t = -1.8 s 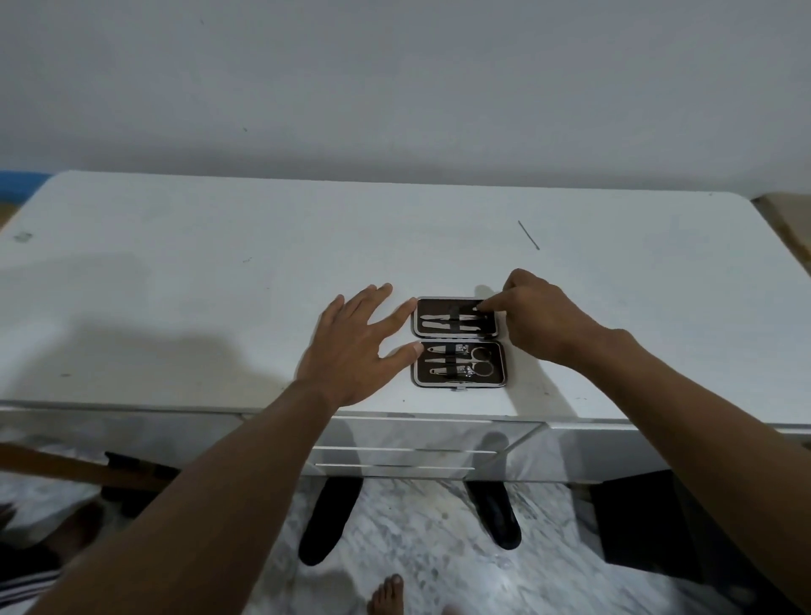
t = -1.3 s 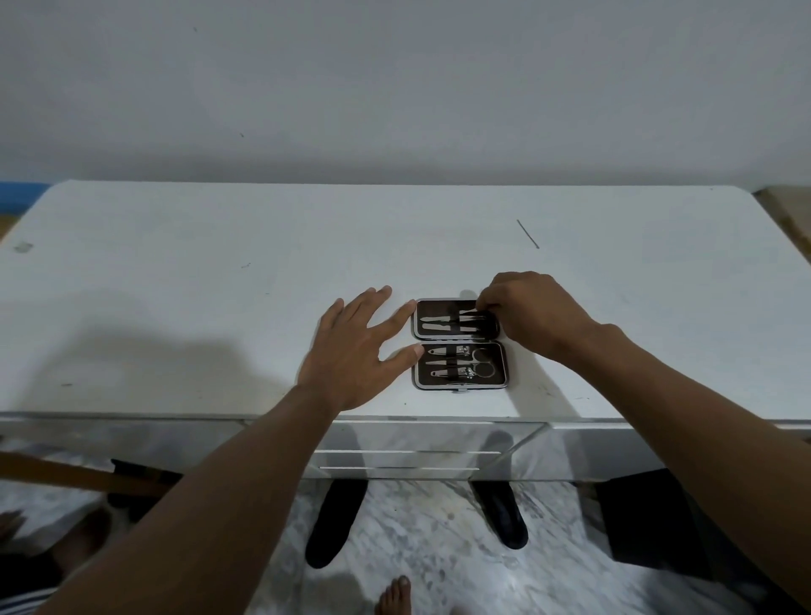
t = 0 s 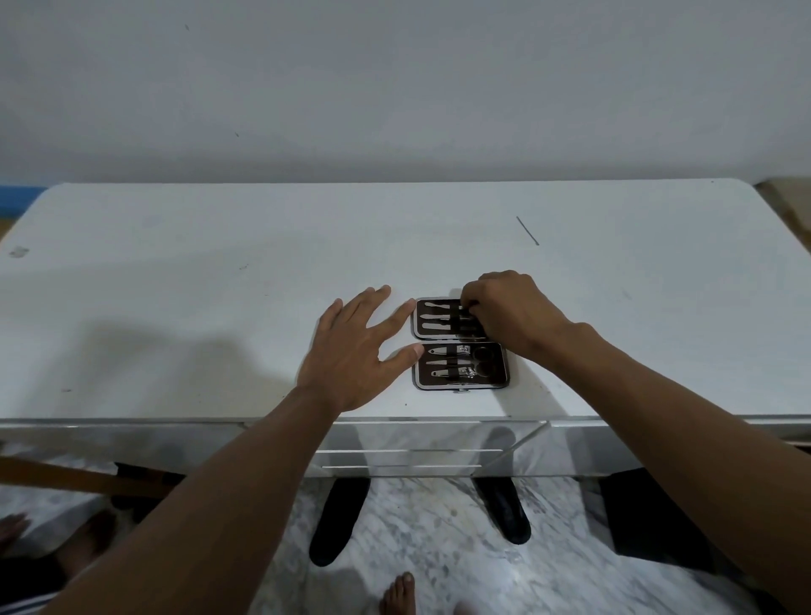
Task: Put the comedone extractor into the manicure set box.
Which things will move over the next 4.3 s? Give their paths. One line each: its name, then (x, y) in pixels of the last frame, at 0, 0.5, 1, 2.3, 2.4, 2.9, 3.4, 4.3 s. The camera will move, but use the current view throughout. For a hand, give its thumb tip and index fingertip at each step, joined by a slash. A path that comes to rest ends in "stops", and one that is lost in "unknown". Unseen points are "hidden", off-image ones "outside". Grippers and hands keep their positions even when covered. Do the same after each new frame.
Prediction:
thin metal comedone extractor: (527, 231) (527, 231) (527, 231) (532, 227) (536, 234) (521, 259) (510, 272) (487, 300)
right hand: (484, 300)/(469, 303) (482, 301)/(467, 304) (534, 266)/(526, 269) (529, 242)/(548, 248) (533, 250)/(554, 255) (536, 256)/(530, 257) (515, 267)/(535, 260) (498, 289)/(494, 290)

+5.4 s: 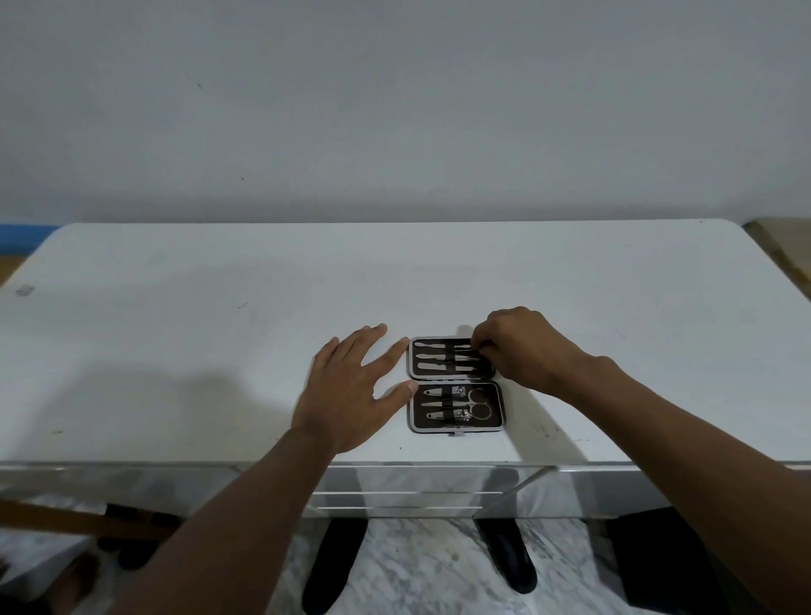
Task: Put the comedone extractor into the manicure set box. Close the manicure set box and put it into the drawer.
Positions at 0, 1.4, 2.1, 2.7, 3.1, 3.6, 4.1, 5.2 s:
thin metal comedone extractor: (466, 346) (447, 345) (441, 350) hidden hidden hidden hidden hidden
left hand: (410, 379)/(402, 335) (410, 380)/(402, 338) (414, 377)/(407, 342) (408, 380)/(418, 360) (409, 376)/(414, 340) (406, 344)/(415, 367) (414, 401)/(409, 375) (380, 525)/(368, 470)
right hand: (492, 341)/(476, 346) (477, 341)/(465, 343) (499, 403)/(491, 380) (500, 391)/(486, 375) (495, 388)/(493, 346) (492, 342)/(494, 361) (486, 402)/(484, 379) (462, 516)/(468, 459)

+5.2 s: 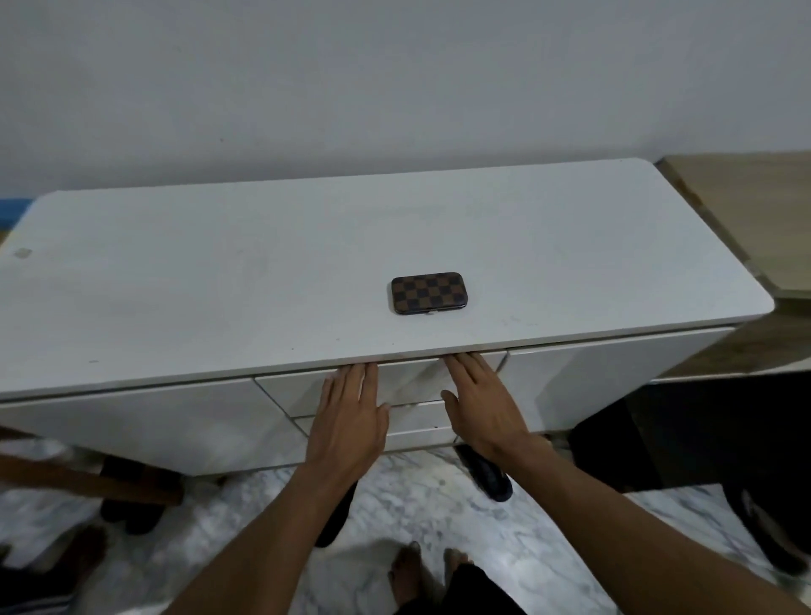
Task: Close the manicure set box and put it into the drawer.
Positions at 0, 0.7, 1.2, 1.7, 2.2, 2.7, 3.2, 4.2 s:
brown checkered manicure case: (428, 293) (428, 293) (428, 293) (428, 293) (428, 293) (421, 297) (427, 317) (410, 415)
white drawer: (389, 385) (390, 447) (397, 536) (400, 561) (380, 538) stops
left hand: (382, 405)/(367, 371) (387, 451)/(360, 415) (393, 586)/(362, 486) (391, 569)/(357, 488) (366, 348)/(347, 306) (359, 339)/(344, 305) (359, 339)/(345, 303) (360, 364)/(343, 327)
right hand: (445, 392)/(446, 351) (446, 446)/(462, 400) (463, 563)/(478, 471) (453, 539)/(475, 482) (419, 336)/(432, 310) (414, 316)/(418, 274) (422, 343)/(430, 308) (409, 440)/(410, 396)

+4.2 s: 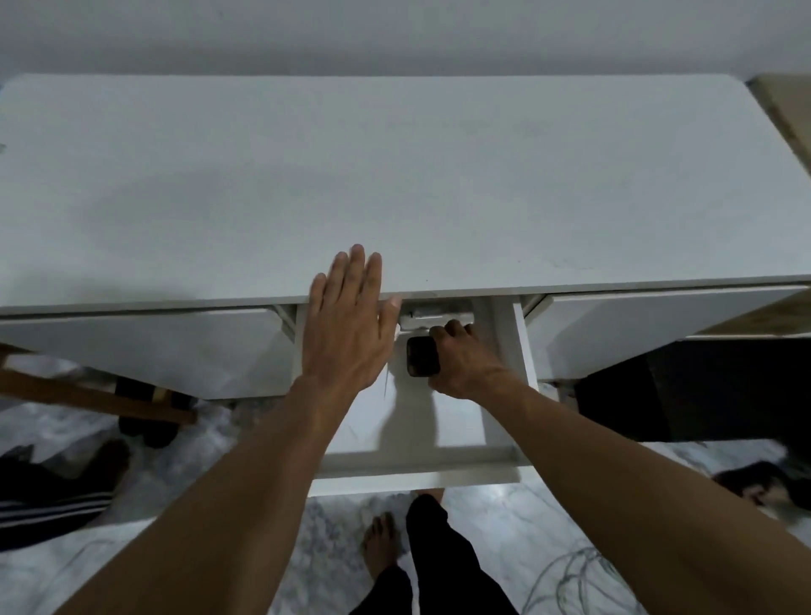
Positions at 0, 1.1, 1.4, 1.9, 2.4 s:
white drawer: (405, 481) (405, 481) (405, 481) (426, 496) (424, 449)
left hand: (391, 298)/(371, 255) (397, 338)/(379, 289) (395, 455)/(376, 382) (389, 587)/(359, 493) (391, 496)/(358, 434)
right hand: (434, 380)/(435, 336) (441, 374)/(448, 350) (443, 434)/(452, 390) (457, 547)/(481, 474) (463, 490)/(482, 428)

